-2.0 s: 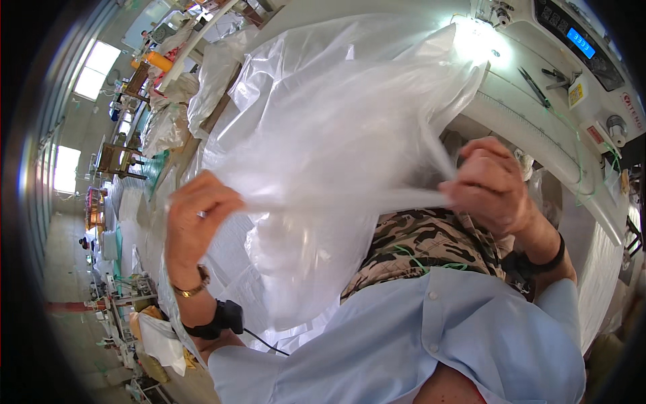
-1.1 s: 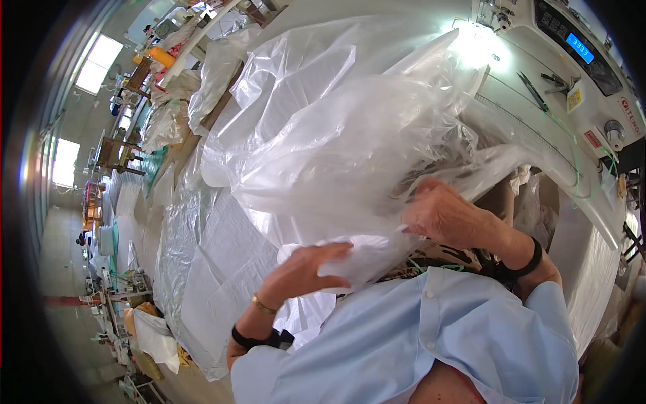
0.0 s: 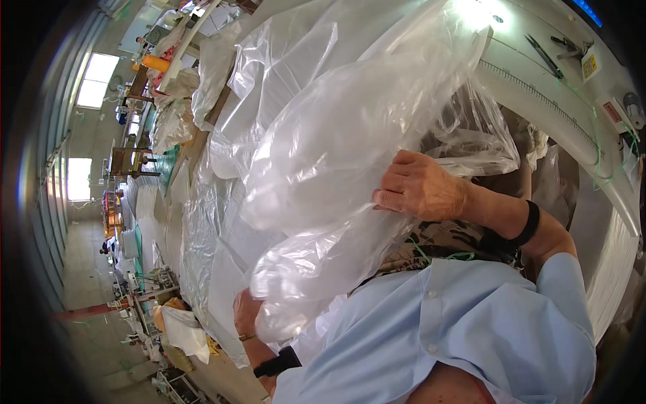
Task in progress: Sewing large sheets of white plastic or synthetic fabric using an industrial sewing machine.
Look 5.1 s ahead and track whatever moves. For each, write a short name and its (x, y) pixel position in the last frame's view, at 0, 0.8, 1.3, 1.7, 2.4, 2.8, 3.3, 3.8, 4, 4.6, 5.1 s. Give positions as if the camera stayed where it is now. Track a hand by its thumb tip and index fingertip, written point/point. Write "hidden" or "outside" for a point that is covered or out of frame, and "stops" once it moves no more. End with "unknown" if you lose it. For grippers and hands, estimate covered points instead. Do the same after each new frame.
large translucent white plastic sheet: (333, 151) (345, 154) (336, 176) (307, 172) (315, 182) (333, 173) (340, 173) (335, 195) (346, 181) (352, 132) (331, 112)
left hand: (253, 299)/(243, 283) (332, 239)/(332, 232) (221, 211)/(224, 208) (127, 243)/(131, 242) (203, 269)/(210, 273) (347, 259)/(349, 263) (332, 259)/(331, 268) (185, 268)/(190, 278) (178, 284)/(178, 289) (347, 184)/(351, 170) (419, 210)/(422, 206)
right hand: (381, 208)/(382, 198) (399, 256)/(401, 241) (422, 242)/(431, 226) (481, 196)/(490, 187) (377, 268)/(362, 237) (373, 265)/(374, 260) (379, 268)/(376, 264) (492, 175)/(487, 167) (474, 237)/(467, 230) (409, 127)/(411, 100) (441, 71)/(446, 54)

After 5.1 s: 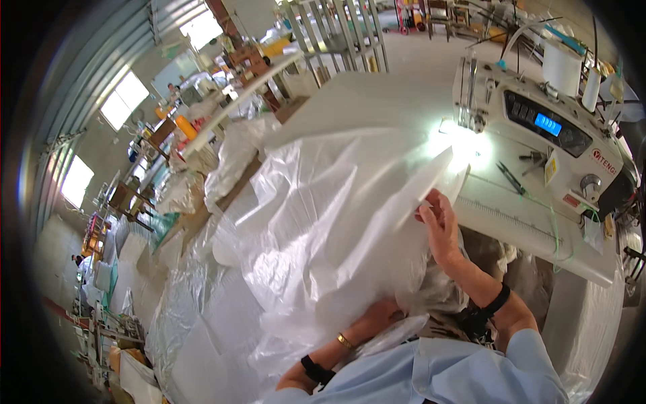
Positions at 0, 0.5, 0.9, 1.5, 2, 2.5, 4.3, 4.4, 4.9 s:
large translucent white plastic sheet: (333, 232) (331, 223) (335, 220) (335, 215) (342, 203) (348, 228) (380, 220) (374, 215) (395, 221)
left hand: (401, 315)/(403, 312) (388, 315)/(391, 308) (393, 311)/(394, 305) (234, 234)/(226, 228) (309, 287)/(315, 270) (280, 245)/(279, 232) (414, 280)/(429, 257) (412, 267)/(429, 242) (371, 235)/(375, 224)
right hand: (423, 206)/(427, 189) (387, 220)/(375, 215) (339, 284)/(334, 269) (393, 255)/(389, 233) (324, 223)/(326, 202) (407, 268)/(403, 274) (422, 256)/(431, 242) (417, 243)/(427, 233) (421, 287)/(417, 295)

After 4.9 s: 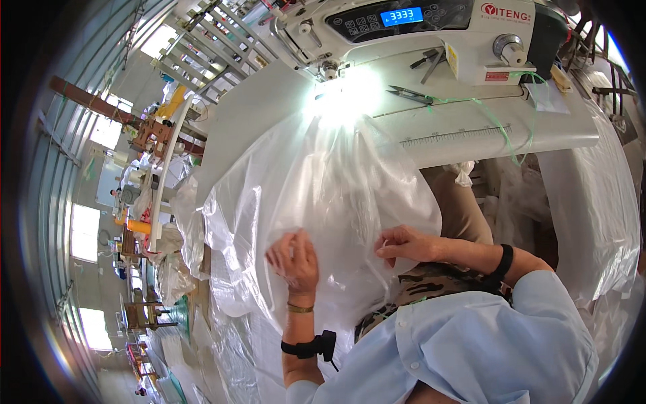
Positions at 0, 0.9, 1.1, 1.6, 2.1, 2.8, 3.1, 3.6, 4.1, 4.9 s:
large translucent white plastic sheet: (323, 207) (318, 221) (312, 220) (310, 223) (312, 227) (314, 224) (313, 211) (321, 198) (324, 202) (295, 215)
left hand: (302, 236)/(298, 226) (282, 223)/(279, 225) (268, 230)/(270, 233) (360, 256)/(352, 240) (341, 259)/(328, 229) (336, 255)/(325, 239) (336, 256)/(338, 256) (323, 256)/(332, 244) (328, 241)/(332, 246) (354, 237)/(353, 240)
right hand: (377, 257)/(381, 264) (375, 240)/(375, 240) (368, 240)/(370, 240) (365, 266)/(348, 256) (372, 254)/(366, 239) (375, 277)/(376, 268) (358, 281)/(358, 272) (345, 279)/(349, 271) (406, 222)/(407, 208) (379, 242)/(389, 233)

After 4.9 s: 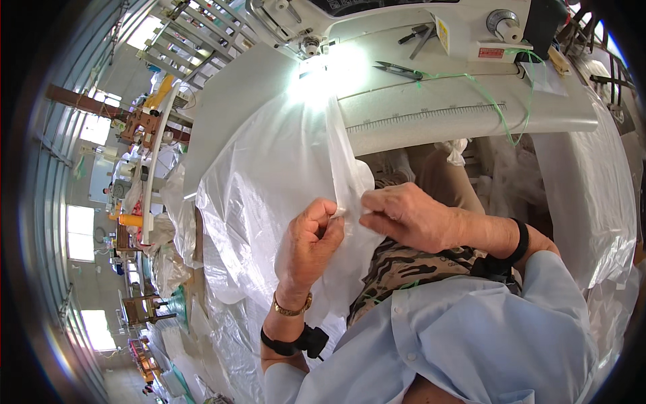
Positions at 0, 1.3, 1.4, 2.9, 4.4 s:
large translucent white plastic sheet: (278, 197) (250, 190) (250, 192) (268, 212) (273, 209)
left hand: (340, 219)/(339, 221) (303, 238)/(303, 237) (311, 240)/(312, 238) (338, 243)/(320, 212) (339, 233)/(333, 207)
right hand: (365, 224)/(376, 214) (265, 223)/(260, 222) (276, 226)/(270, 223) (331, 113)/(329, 110) (325, 93)/(326, 91)

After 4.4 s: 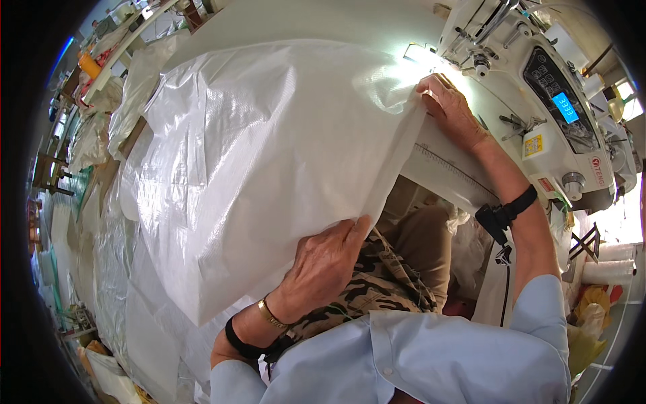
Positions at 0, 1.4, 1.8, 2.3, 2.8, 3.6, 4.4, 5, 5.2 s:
large translucent white plastic sheet: (278, 167) (285, 150) (290, 146) (290, 140) (293, 148) (288, 146) (291, 144) (294, 142) (284, 143)
left hand: (350, 247)/(367, 218) (373, 233)/(383, 225) (376, 240)/(388, 231) (375, 238)/(387, 230) (370, 230)/(382, 215) (370, 221)/(374, 214) (380, 234)/(387, 226) (380, 228)/(386, 222) (387, 212)/(390, 204)
right hand: (421, 97)/(423, 96) (415, 108)/(426, 96) (420, 111)/(429, 98) (419, 115)/(424, 103) (414, 106)/(419, 101) (410, 110)/(419, 108) (418, 118)/(424, 102) (416, 121)/(421, 113) (415, 109)/(423, 104)

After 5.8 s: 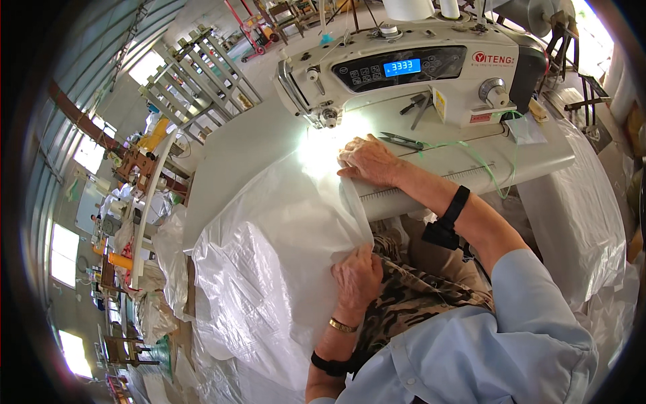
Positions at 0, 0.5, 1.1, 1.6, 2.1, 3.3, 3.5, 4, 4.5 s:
large translucent white plastic sheet: (278, 252) (266, 238) (273, 255) (278, 268) (283, 268) (300, 294) (313, 291) (311, 296) (313, 286)
left hand: (370, 256)/(370, 250) (342, 215)/(339, 212) (365, 224)/(352, 201) (244, 262)/(220, 249) (260, 243)/(240, 232) (373, 360)/(364, 358) (312, 314)/(300, 305) (357, 308)/(350, 314) (358, 313)/(367, 309)
right hand: (341, 177)/(348, 165) (339, 182)/(339, 164) (349, 168)/(341, 157) (349, 259)/(345, 252) (359, 291)/(367, 287) (371, 307)/(368, 300) (403, 341)/(408, 331) (384, 377)/(392, 360) (386, 367)/(386, 360)

